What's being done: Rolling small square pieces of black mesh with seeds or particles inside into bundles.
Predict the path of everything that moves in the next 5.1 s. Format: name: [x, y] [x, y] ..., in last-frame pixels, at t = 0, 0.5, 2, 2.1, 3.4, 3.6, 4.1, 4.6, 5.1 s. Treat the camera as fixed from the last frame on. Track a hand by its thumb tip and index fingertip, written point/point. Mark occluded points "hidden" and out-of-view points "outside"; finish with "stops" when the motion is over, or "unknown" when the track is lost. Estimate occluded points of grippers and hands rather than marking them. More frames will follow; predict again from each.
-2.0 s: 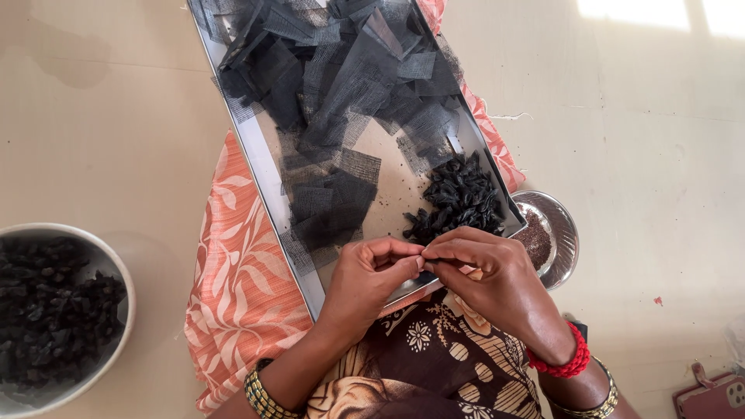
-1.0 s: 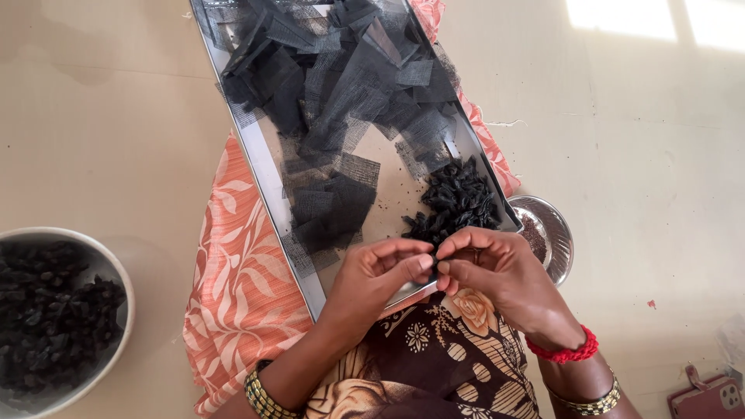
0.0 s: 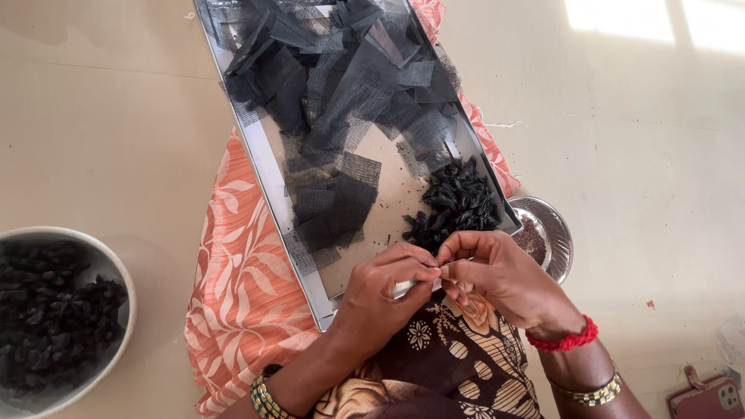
small black mesh bundle: [440, 271] [436, 264] [440, 269] [439, 269] [433, 259] [431, 263] [447, 279] [469, 222] hidden
left hand: [432, 282]/[433, 274] [425, 259]/[436, 262] [429, 277]/[433, 267] [429, 279]/[433, 269] [416, 259]/[426, 256] [423, 266]/[429, 260] [436, 283]/[441, 278] [426, 270]/[434, 266] [429, 274]/[437, 274]
right hand: [446, 272]/[440, 269] [440, 270]/[438, 263] [449, 276]/[443, 270] [449, 274]/[442, 268] [444, 267]/[445, 259] [443, 268]/[443, 262] [457, 284]/[454, 277] [469, 228]/[475, 219] [376, 170]/[384, 151]

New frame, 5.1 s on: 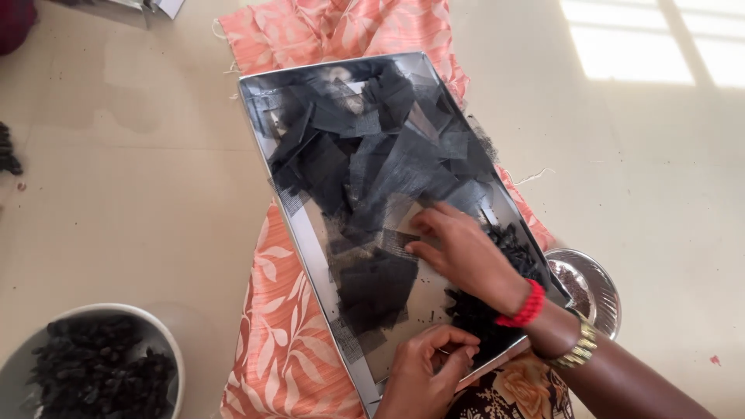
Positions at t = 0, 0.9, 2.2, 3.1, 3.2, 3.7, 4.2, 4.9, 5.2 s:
black mesh square: [399, 244] [423, 243] [442, 326] [463, 338] [467, 339] [456, 344] [460, 344] [467, 339] [465, 337]
left hand: [465, 348]/[474, 346] [447, 319]/[450, 309] [437, 320]/[446, 307] [452, 341]/[464, 321] [457, 346]/[465, 326] [455, 346]/[466, 324] [459, 349]/[468, 324] [460, 346]/[471, 324] [459, 340]/[466, 312]
right hand: [408, 246]/[414, 225] [441, 246]/[446, 240] [531, 312]/[527, 303] [550, 327]/[535, 317] [509, 331]/[492, 322] [489, 341]/[471, 337] [488, 351]/[477, 332] [488, 329]/[476, 307] [482, 330]/[472, 307]

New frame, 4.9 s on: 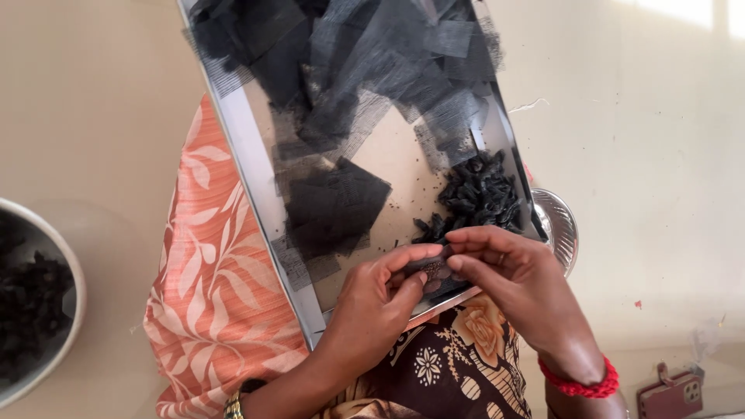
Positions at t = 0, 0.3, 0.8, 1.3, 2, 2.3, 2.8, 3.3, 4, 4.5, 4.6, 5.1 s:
black mesh square: [432, 270] [431, 268] [435, 266] [436, 263] [441, 265] [438, 268] [439, 257] [444, 255] [439, 269] [436, 261] [435, 263] [440, 256]
left hand: [424, 278]/[440, 254] [425, 271]/[437, 240] [429, 266]/[435, 241] [425, 265]/[432, 240] [423, 264]/[434, 256] [425, 266]/[437, 260] [422, 262]/[433, 252] [432, 269]/[438, 258] [429, 272]/[435, 261] [432, 272]/[430, 257] [430, 269]/[424, 252] [428, 265]/[434, 249]
right hand: [458, 262]/[449, 236] [452, 262]/[444, 236] [455, 261]/[446, 236] [456, 259]/[446, 238] [468, 284]/[458, 255] [463, 280]/[451, 267] [465, 262]/[458, 252] [465, 265]/[458, 252] [452, 274]/[449, 264] [447, 271]/[435, 245] [447, 272]/[436, 253] [458, 265]/[446, 246]

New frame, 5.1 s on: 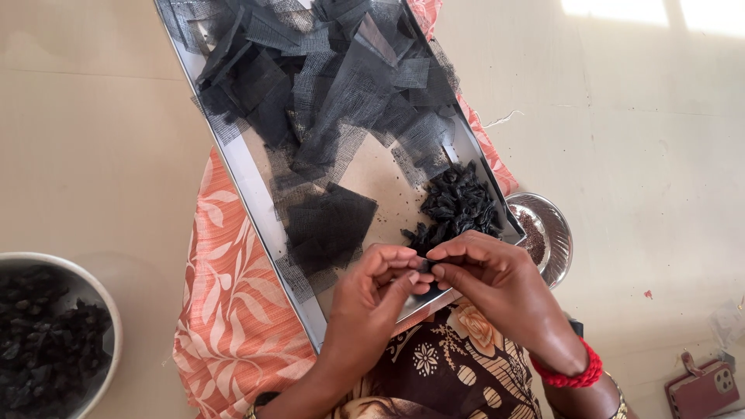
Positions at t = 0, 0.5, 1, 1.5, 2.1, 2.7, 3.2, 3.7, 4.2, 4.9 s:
black mesh square: [424, 265] [426, 275] [423, 273] [431, 267] [411, 274] [420, 273] [441, 264] [419, 276] [421, 281] [417, 284]
left hand: [413, 275]/[418, 260] [419, 277]/[413, 267] [417, 273]/[416, 261] [431, 275]/[434, 255] [413, 255]/[415, 257] [216, 174]/[87, 106] [416, 312]/[411, 301] [415, 282]/[418, 265] [412, 278]/[415, 273] [412, 281]/[412, 278]
right hand: [441, 272]/[429, 256] [437, 275]/[425, 265] [426, 279]/[413, 269] [427, 269]/[415, 263] [422, 277]/[412, 272] [425, 270]/[417, 267] [449, 261]/[441, 256] [426, 276]/[415, 271] [425, 281]/[415, 277] [427, 283]/[419, 277]

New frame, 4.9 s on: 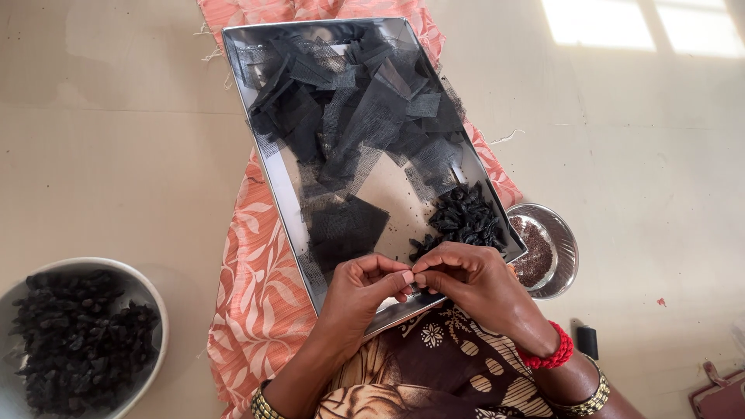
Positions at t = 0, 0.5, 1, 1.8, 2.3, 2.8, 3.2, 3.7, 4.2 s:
left hand: [409, 275]/[409, 274] [413, 274]/[414, 257] [412, 281]/[415, 274] [407, 274]/[413, 269] [416, 283]/[417, 271] [414, 283]/[416, 278] [415, 275]/[419, 265] [419, 281]/[418, 276] [415, 272]/[417, 267]
right hand: [422, 276]/[414, 272] [426, 274]/[418, 272] [423, 275]/[415, 272] [423, 270]/[417, 265] [430, 276]/[428, 265] [429, 276]/[428, 270] [428, 269]/[429, 261] [429, 270]/[431, 262] [461, 223]/[459, 213]

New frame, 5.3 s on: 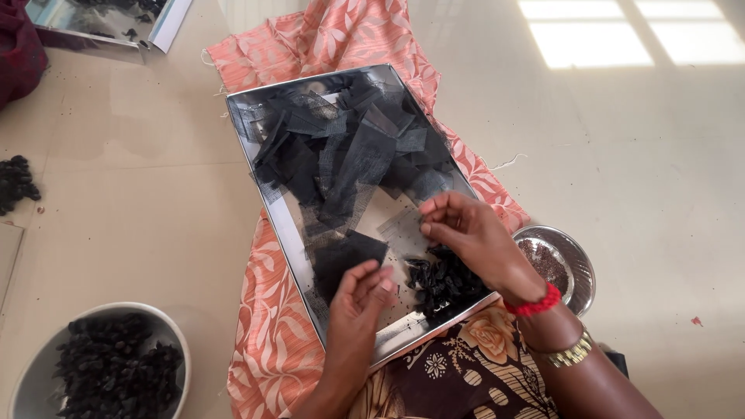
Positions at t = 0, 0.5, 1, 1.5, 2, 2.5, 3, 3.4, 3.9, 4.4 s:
black mesh square: [404, 229] [403, 282] [410, 295] [397, 295] [408, 304] [411, 310] [404, 317] [405, 318] [415, 312] [411, 314]
left hand: [389, 282]/[386, 267] [388, 281]/[395, 269] [400, 291]/[412, 274] [396, 292]/[399, 274] [402, 302]/[407, 279] [405, 305]/[417, 295] [402, 309]/[418, 302] stops
right hand: [426, 227]/[420, 217] [421, 284]/[418, 273] [544, 230]/[539, 225] [505, 288]/[507, 280] [517, 289]/[513, 284] [552, 261]/[543, 251] [424, 308]/[411, 307] [425, 311]/[415, 307] [533, 276]/[521, 268] [570, 267]/[572, 260]

